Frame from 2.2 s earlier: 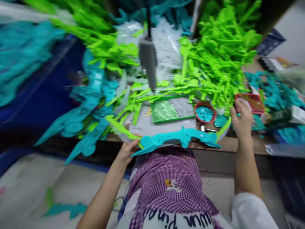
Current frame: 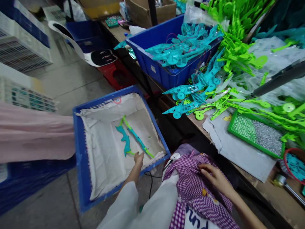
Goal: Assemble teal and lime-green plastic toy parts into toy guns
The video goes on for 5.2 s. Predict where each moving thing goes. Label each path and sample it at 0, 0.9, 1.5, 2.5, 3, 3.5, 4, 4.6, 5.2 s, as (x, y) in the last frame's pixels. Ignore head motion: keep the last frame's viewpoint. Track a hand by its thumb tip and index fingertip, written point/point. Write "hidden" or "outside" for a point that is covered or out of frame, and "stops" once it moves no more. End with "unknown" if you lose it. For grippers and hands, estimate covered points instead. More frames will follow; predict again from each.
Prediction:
teal plastic half shell: hidden hidden (198, 89) (249, 130) (251, 143) (241, 136) (259, 160) (291, 163) (272, 134)
right hand: (201, 169)/(197, 169) (215, 172)/(209, 170) (222, 157)/(215, 155) (254, 135)/(247, 132) (253, 145)/(246, 143) (245, 138)/(237, 136) (277, 159)/(266, 157) outside/(292, 161) outside

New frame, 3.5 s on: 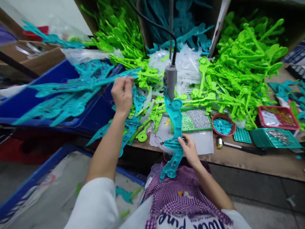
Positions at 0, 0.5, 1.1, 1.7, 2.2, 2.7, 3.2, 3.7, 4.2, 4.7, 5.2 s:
teal plastic half shell: (176, 137) (200, 144) (214, 133) (200, 116) (200, 118) (198, 117) stops
left hand: (128, 80)/(133, 81) (145, 146)/(132, 140) (191, 144)/(181, 121) (197, 140)/(196, 135) (197, 140)/(196, 135) (197, 138)/(196, 134) (196, 137)/(195, 134) (196, 138)/(195, 135) (198, 137)/(195, 135) (197, 138)/(194, 134) (197, 137)/(192, 129)
right hand: (177, 139)/(176, 138) (207, 136)/(204, 137) (218, 127)/(216, 130) (274, 132)/(270, 132) (272, 133)/(268, 133) (198, 132)/(197, 134) (205, 121)/(202, 123) (197, 131)/(193, 131) (199, 140)/(193, 131) (201, 140)/(196, 132) (276, 143)/(272, 141)

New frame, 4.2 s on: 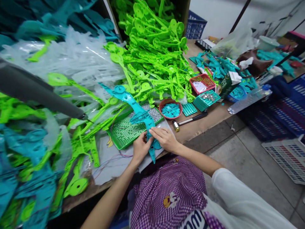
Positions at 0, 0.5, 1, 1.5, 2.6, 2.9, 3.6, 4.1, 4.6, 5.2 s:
teal plastic half shell: (142, 116) (142, 116) (141, 117) (142, 117) (145, 113) (150, 114) (148, 119) stops
left hand: (153, 136)/(151, 135) (153, 137)/(151, 134) (153, 137)/(145, 130) (153, 137)/(148, 133) (148, 143)/(153, 139) (149, 142)/(153, 141) (155, 141)/(150, 144) stops
right hand: (157, 137)/(147, 133) (158, 137)/(150, 132) (206, 105)/(205, 104) (202, 97)/(201, 96) (157, 125)/(153, 127) (156, 129)/(155, 130) (209, 97)/(208, 99) (203, 99)/(203, 99) (159, 136)/(158, 138) (156, 136)/(155, 136)

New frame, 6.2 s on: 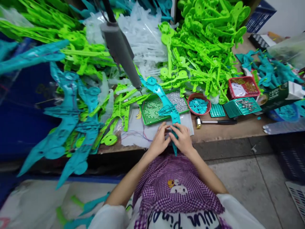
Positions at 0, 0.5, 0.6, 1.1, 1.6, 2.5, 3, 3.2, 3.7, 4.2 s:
teal plastic half shell: (169, 109) (169, 110) (169, 110) (170, 110) (170, 110) (169, 111) (174, 111) (187, 132) (181, 135) (180, 140)
thin red wire with small switch: (142, 135) (140, 137) (137, 137) (139, 137) (139, 139) (139, 135) (138, 138) (135, 140) (140, 123) (174, 143)
left hand: (170, 137)/(169, 130) (162, 145)/(165, 138) (165, 142)/(167, 141) (168, 138)/(168, 139) (171, 135)/(168, 137) (170, 128)/(168, 130) (162, 145)/(163, 143) (153, 151)/(157, 148) (136, 111)/(133, 110) (173, 158)/(179, 156)
right hand: (171, 136)/(169, 130) (169, 141)/(166, 140) (171, 139)/(169, 137) (171, 143)/(171, 140) (172, 136)/(171, 133) (171, 125)/(168, 123) (172, 108)/(177, 109) (190, 130)/(193, 131) (184, 144)/(186, 143) (176, 131)/(175, 126)

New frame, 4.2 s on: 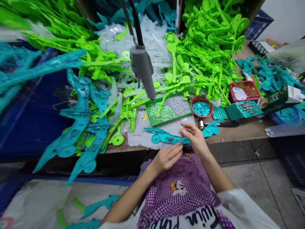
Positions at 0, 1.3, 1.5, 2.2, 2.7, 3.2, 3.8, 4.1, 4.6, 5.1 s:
teal plastic half shell: (183, 139) (182, 134) (184, 134) (185, 134) (186, 134) (187, 132) (184, 134) stops
thin red wire with small switch: (179, 141) (183, 137) (185, 136) (179, 133) (186, 131) (196, 134) (190, 145) (194, 144) (195, 135) (196, 138)
left hand: (177, 156)/(184, 154) (188, 152)/(190, 142) (182, 151)/(185, 140) (167, 135)/(170, 133) (179, 132)/(178, 132) (196, 140)/(197, 138) (185, 151)/(179, 153) (186, 150)/(185, 147) (177, 141)/(176, 140) (182, 135)/(179, 132)
right hand: (181, 130)/(179, 126) (182, 130)/(174, 125) (200, 129)/(195, 124) (276, 109)/(273, 117) (231, 114)/(232, 112) (197, 137)/(189, 138) (194, 150)/(191, 135) (197, 143)/(195, 148) (198, 132)/(195, 136) (199, 139)/(199, 141)

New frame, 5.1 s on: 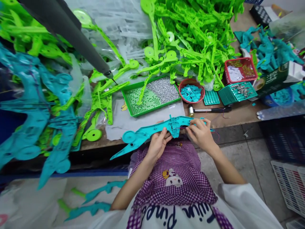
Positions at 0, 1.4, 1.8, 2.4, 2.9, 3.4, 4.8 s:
teal plastic half shell: (173, 125) (169, 126) (168, 117) (168, 120) (168, 118) (168, 120) (164, 122)
thin red wire with small switch: (185, 127) (179, 127) (177, 119) (175, 119) (173, 120) (170, 123) (162, 122)
left hand: (168, 126)/(166, 122) (162, 128)/(160, 119) (169, 123)/(163, 115) (169, 126)/(165, 124) (167, 123)/(159, 113) (169, 126)/(163, 121) (153, 125)/(152, 121)
right hand: (187, 128)/(188, 131) (182, 126)/(182, 129) (178, 120)/(179, 123) (177, 122)/(176, 121) (175, 122)/(176, 125) (171, 120)/(172, 123) (172, 125)/(167, 124)

